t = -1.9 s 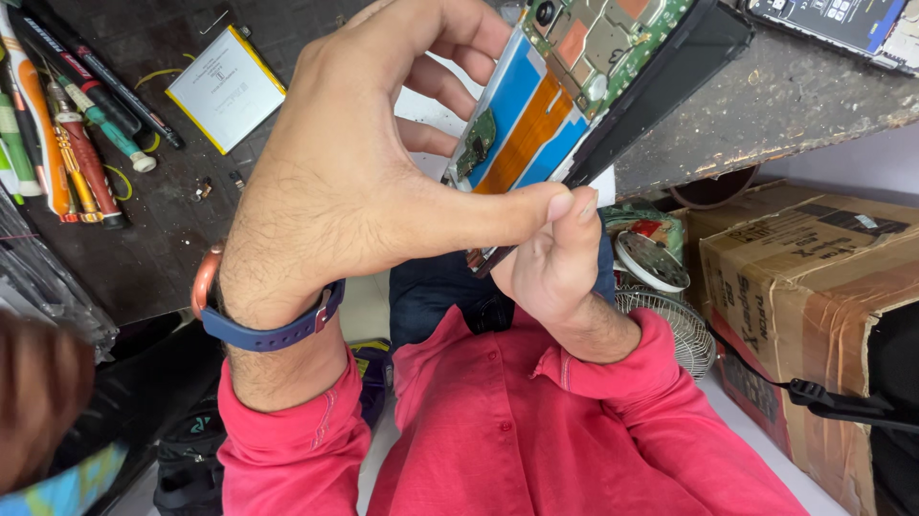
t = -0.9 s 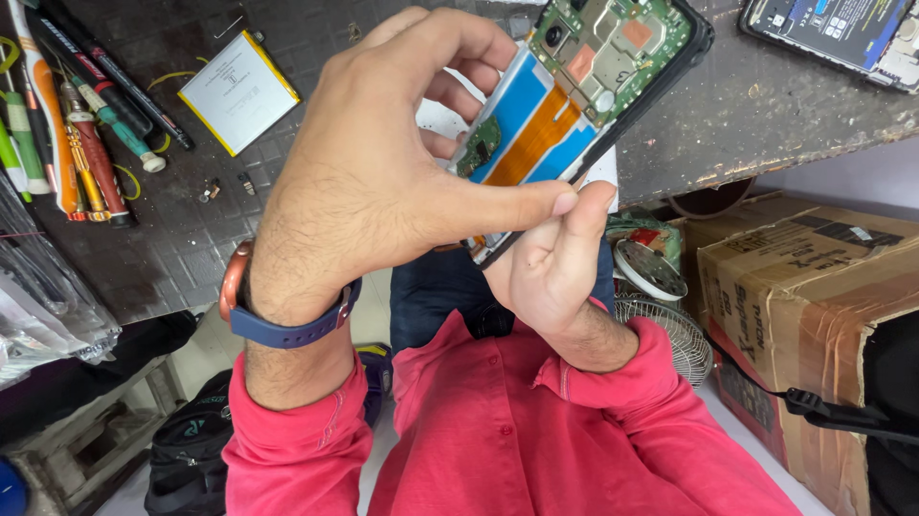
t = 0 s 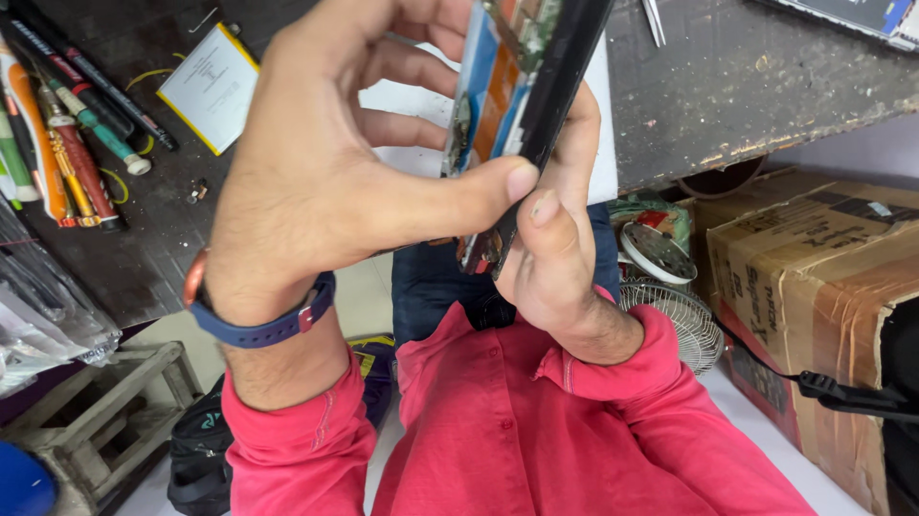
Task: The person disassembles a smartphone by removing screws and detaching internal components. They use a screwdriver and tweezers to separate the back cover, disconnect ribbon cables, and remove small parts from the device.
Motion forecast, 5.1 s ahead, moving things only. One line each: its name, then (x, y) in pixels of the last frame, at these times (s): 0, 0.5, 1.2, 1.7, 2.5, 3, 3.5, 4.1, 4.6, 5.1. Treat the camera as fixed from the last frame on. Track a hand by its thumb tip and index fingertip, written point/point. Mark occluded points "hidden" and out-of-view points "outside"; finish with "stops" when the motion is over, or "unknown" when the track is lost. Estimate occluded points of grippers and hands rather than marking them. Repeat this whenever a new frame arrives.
opened smartphone with orange ribbon cable: (514, 100) (507, 101) (506, 102) (527, 94) (514, 75) (510, 120) (500, 133) (497, 141) (493, 138) (484, 151)
small green circuit board: (461, 132) hidden hidden (462, 126) (454, 106) hidden hidden (445, 128) (440, 125) (438, 135)
white foam pad: (474, 115) (474, 115) (474, 115) (474, 115) (474, 115) (474, 115) (474, 115) (474, 115) (474, 115) (450, 140)
left hand: (515, 181)/(477, 25) (502, 194)/(472, 43) (502, 201)/(474, 30) (509, 195)/(475, 15) (527, 152)/outside (514, 168)/(488, 58) (496, 192)/(486, 75) (427, 223)/(377, 128) (427, 220)/(374, 125) (426, 221)/(380, 133)
right hand: (545, 194)/(552, 70) (551, 213)/(575, 71) (528, 225)/(585, 86) (526, 210)/(559, 90) (540, 204)/(523, 101) (594, 183)/(574, 123) (604, 167)/(614, 118) (545, 172)/(579, 72) (498, 206)/(501, 143) (512, 198)/(557, 65)

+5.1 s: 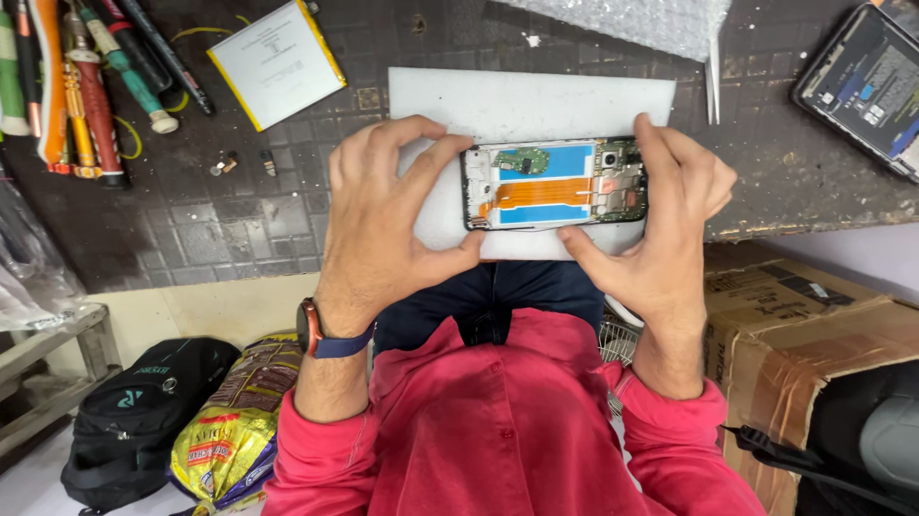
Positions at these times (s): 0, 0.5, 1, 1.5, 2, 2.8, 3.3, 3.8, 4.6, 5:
metal tweezers: (712, 69) (708, 50) (834, 206) (588, 246) (584, 243) (587, 242) (592, 245) (591, 238) (593, 276) (588, 275)
bubble wrap sheet: (632, 22) (632, 22) (606, 48) (608, 72) stops
left hand: (480, 238)/(463, 145) (476, 236)/(461, 147) (483, 240)/(481, 210) (476, 242)/(477, 212) (477, 240)/(469, 220) (477, 237)/(470, 217) (477, 237)/(471, 224) (475, 234)/(477, 217) stops
right hand: (559, 230)/(642, 120) (714, 74)/(729, 49) (776, 178)/(789, 176) (520, 233)/(534, 222) (519, 229)/(532, 219) (523, 227)/(535, 217) (534, 227)/(544, 220) (532, 228)/(547, 218) (527, 258)/(557, 245) (525, 252)/(553, 245)

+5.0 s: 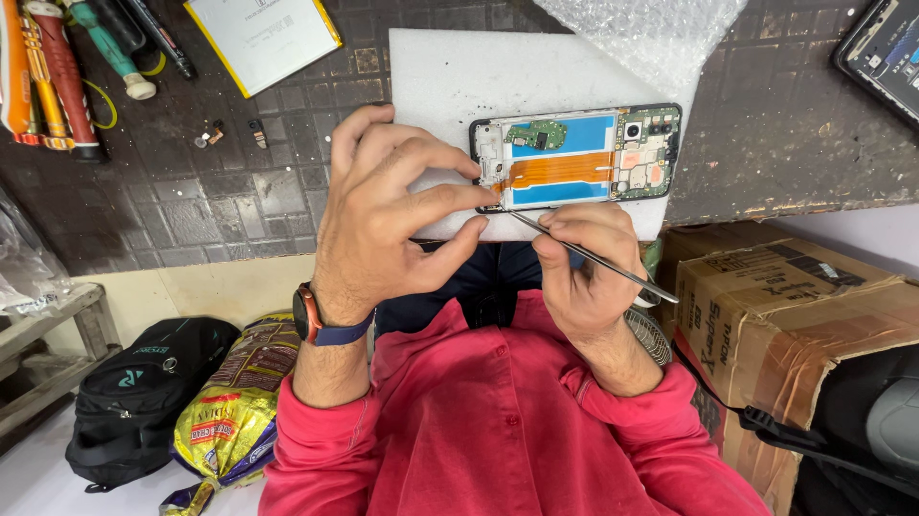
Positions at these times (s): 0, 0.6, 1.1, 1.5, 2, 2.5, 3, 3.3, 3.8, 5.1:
metal tweezers: (596, 258) (633, 253) (689, 269) (708, 283) (522, 162) (523, 159) (540, 242) (508, 264) (507, 251) (493, 262)
left hand: (478, 221)/(484, 200) (477, 221)/(483, 203) (486, 214)/(484, 201) (484, 221)/(483, 191) (481, 223)/(474, 184) (481, 219)/(475, 204) (482, 220)/(472, 196) stops
right hand: (532, 234)/(562, 226) (570, 242)/(596, 227) (632, 274)/(648, 248) (617, 253)/(638, 227) (502, 186)/(527, 155) (502, 182)/(534, 157) (522, 218)/(535, 203) (518, 232)/(495, 212) (520, 229)/(492, 212) (515, 247)/(492, 202)

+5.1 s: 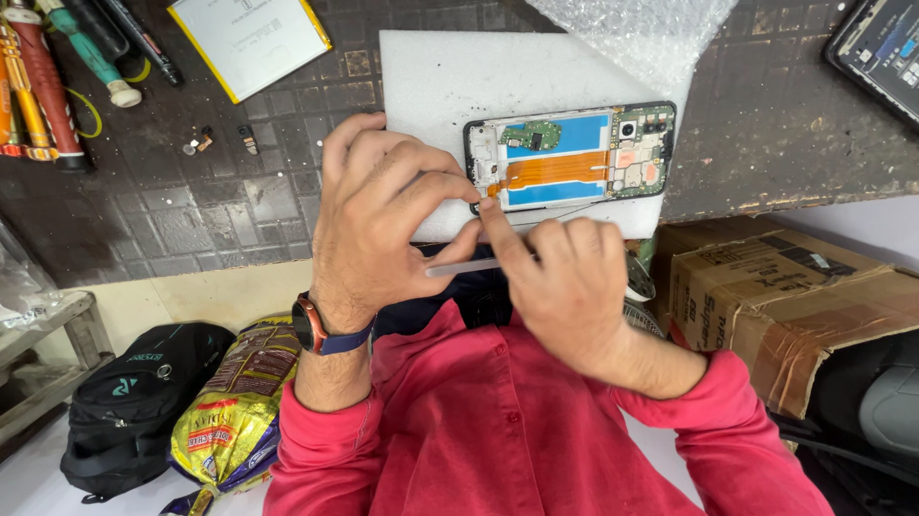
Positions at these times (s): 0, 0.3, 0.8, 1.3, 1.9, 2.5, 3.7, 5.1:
metal tweezers: (488, 264) (478, 267) (493, 276) (576, 216) (537, 172) (718, 181) (759, 144) (542, 295)
small green circuit board: (531, 136) (531, 136) (531, 136) (531, 136) (517, 144) (682, 136) (739, 113) (503, 249)
left hand: (469, 223)/(463, 197) (468, 224)/(463, 198) (471, 218)/(462, 194) (471, 221)/(459, 203) (463, 226)/(453, 204) (283, 173)/(248, 153) (362, 139)/(345, 137) (479, 242)/(488, 215)
right hand: (511, 248)/(486, 204) (506, 253)/(485, 203) (510, 249)/(489, 214) (562, 188)/(568, 158) (538, 170)/(537, 140) (699, 150)/(699, 143) (750, 134)/(743, 141) (514, 247)/(531, 254)

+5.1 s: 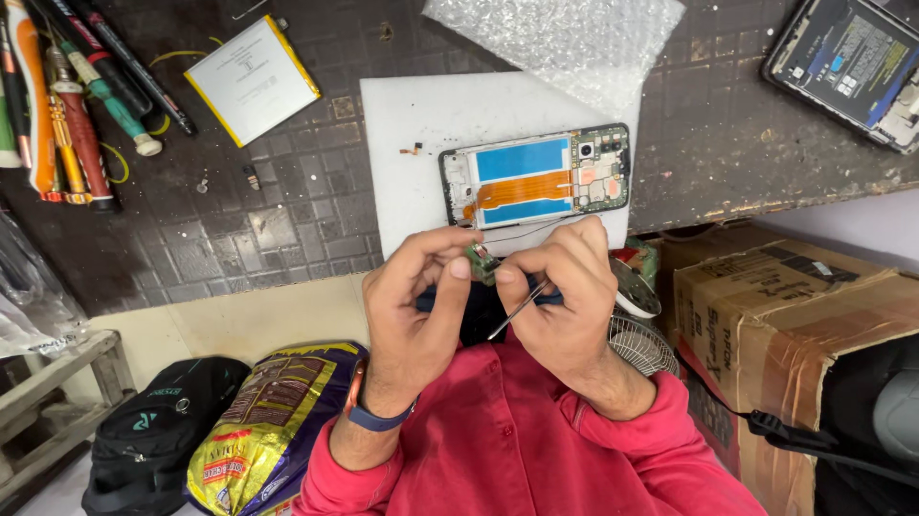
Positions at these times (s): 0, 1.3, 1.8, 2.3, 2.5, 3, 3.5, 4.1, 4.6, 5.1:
metal tweezers: (523, 305) (491, 269) (494, 252) (487, 242) (488, 238) (483, 236) (465, 247) (469, 276) (477, 284) (510, 291)
small green circuit board: (480, 262) (459, 241) (460, 219) (459, 212) (461, 209) (461, 209) (458, 208) (461, 212) (461, 217) (453, 213)
left hand: (462, 259)/(468, 233) (441, 225)/(444, 191) (415, 205)/(409, 168) (418, 202)/(411, 173) (423, 201)/(416, 170) (448, 203)/(431, 174) (452, 204)/(431, 171) (459, 201)/(432, 172) (459, 203)/(438, 148) (421, 206)/(400, 160)
right hand: (495, 262)/(511, 267) (466, 267)/(480, 231) (471, 253)/(484, 217) (459, 245)/(482, 223) (461, 240)/(484, 221) (464, 242)/(481, 218) (469, 246)/(472, 224) (479, 275)/(472, 228) (482, 280)/(472, 235) (503, 284)/(496, 262)

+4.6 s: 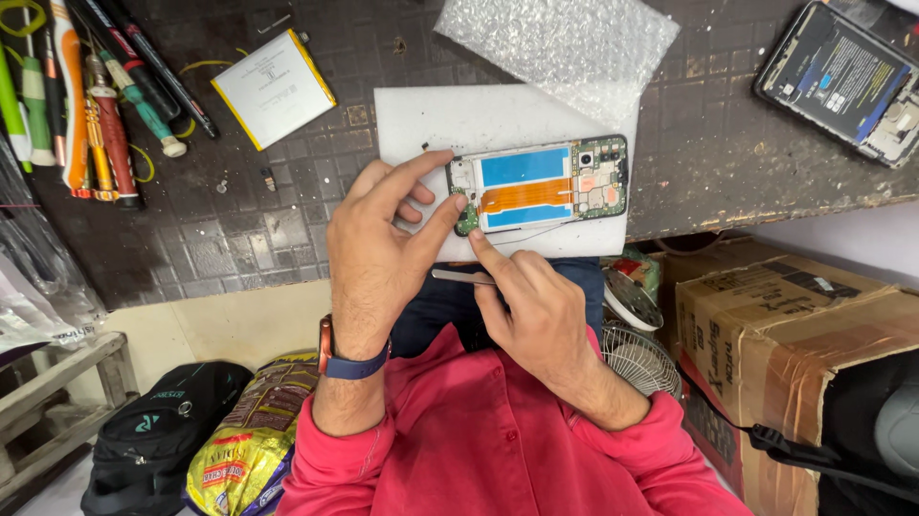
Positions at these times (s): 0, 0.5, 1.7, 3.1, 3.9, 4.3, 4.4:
metal tweezers: (480, 280) (511, 287) (565, 288) (567, 237) (475, 174) (491, 193) (493, 197)
left hand: (464, 201)/(444, 148) (428, 203)/(409, 159) (414, 168)/(402, 162) (468, 240)/(459, 210) (457, 268)/(458, 217) stops
right hand: (484, 277)/(475, 232) (504, 281)/(498, 259) (549, 272)/(546, 261) (545, 238)/(547, 225) (461, 188)/(466, 170) (471, 200)/(472, 183) (474, 202)/(474, 185)

